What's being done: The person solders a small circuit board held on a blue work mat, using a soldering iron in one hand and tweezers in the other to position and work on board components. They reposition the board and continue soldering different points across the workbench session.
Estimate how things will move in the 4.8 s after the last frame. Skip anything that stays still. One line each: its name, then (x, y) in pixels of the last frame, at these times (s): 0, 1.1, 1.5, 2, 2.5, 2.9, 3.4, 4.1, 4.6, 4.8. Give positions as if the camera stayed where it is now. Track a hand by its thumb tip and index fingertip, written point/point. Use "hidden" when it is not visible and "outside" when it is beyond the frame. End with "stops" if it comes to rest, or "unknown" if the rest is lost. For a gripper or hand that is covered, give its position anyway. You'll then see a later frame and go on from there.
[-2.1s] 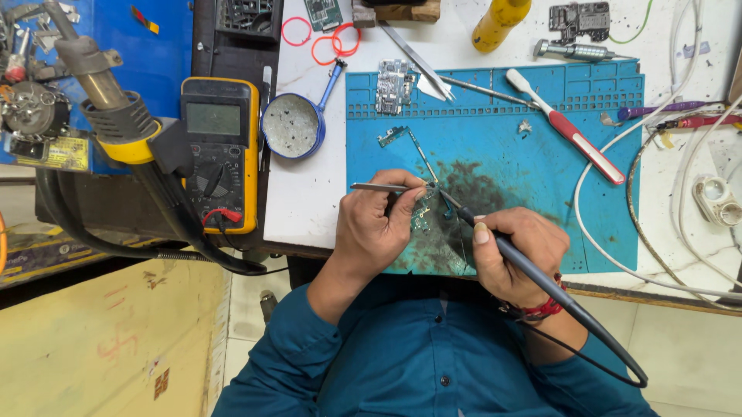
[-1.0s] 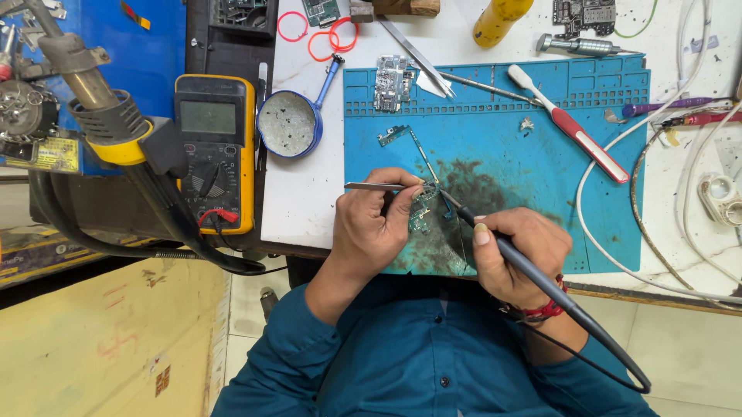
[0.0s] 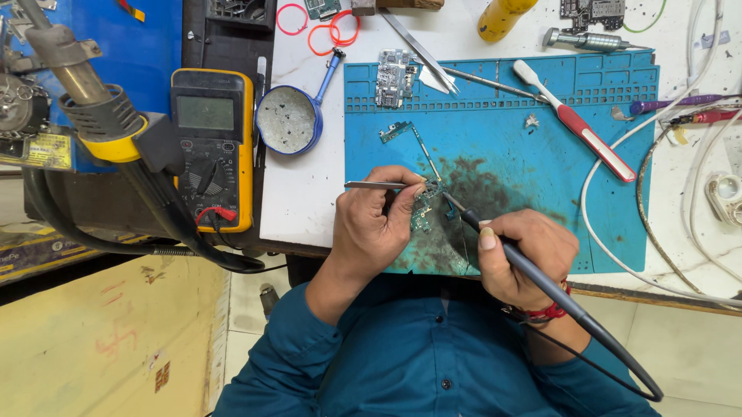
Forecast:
black soldering iron: (516, 257) (512, 260) (512, 261) (509, 262) (511, 262) (505, 238) (458, 209) (511, 240) stops
dark metal tweezers: (384, 185) (384, 186) (384, 186) (384, 186) (385, 186) (380, 186) (370, 192) (378, 190) stops
right hand: (485, 224)/(492, 228) (481, 227)/(487, 229) (482, 227)/(489, 229) (481, 227)/(487, 229) (481, 228)/(488, 230) (477, 212)/(478, 200) (450, 201)/(437, 178) (480, 214)/(490, 206) (472, 214)/(481, 210) (471, 213)/(480, 211)

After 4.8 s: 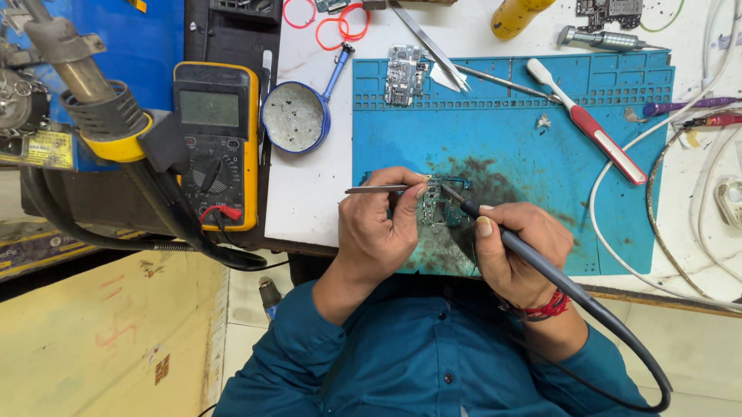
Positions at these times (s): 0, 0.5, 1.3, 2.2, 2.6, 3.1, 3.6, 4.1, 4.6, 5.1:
black soldering iron: (517, 244) (515, 248) (511, 250) (509, 252) (508, 251) (482, 226) (516, 245) (517, 254) (516, 260) (515, 261)
right hand: (482, 215)/(491, 213) (479, 217)/(489, 215) (474, 219)/(488, 218) (472, 219)/(485, 216) (475, 219)/(486, 212) (452, 207)/(462, 184) (479, 216)/(493, 202) (477, 218)/(483, 214) (478, 224)/(486, 223) (475, 223)/(484, 222)

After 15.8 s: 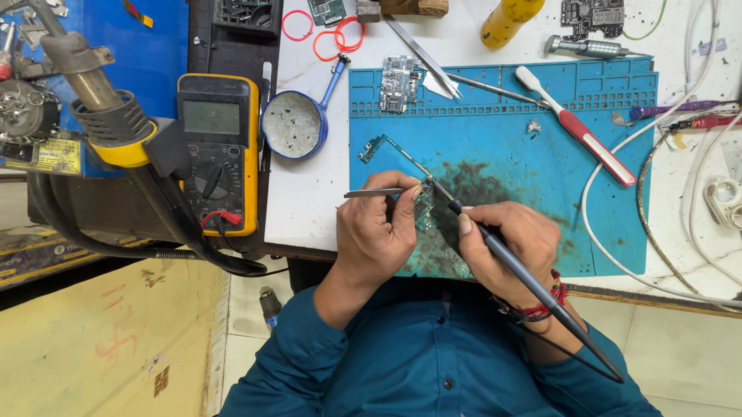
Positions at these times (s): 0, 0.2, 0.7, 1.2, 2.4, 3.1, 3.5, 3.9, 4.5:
black soldering iron: (503, 254) (505, 255) (506, 255) (508, 255) (485, 241) (511, 255) (505, 254) stops
right hand: (464, 216)/(470, 210) (467, 218)/(473, 212) (468, 219)/(476, 213) (472, 219)/(476, 215) (453, 210)/(461, 192) (478, 220)/(485, 217) (468, 221)/(478, 220) stops

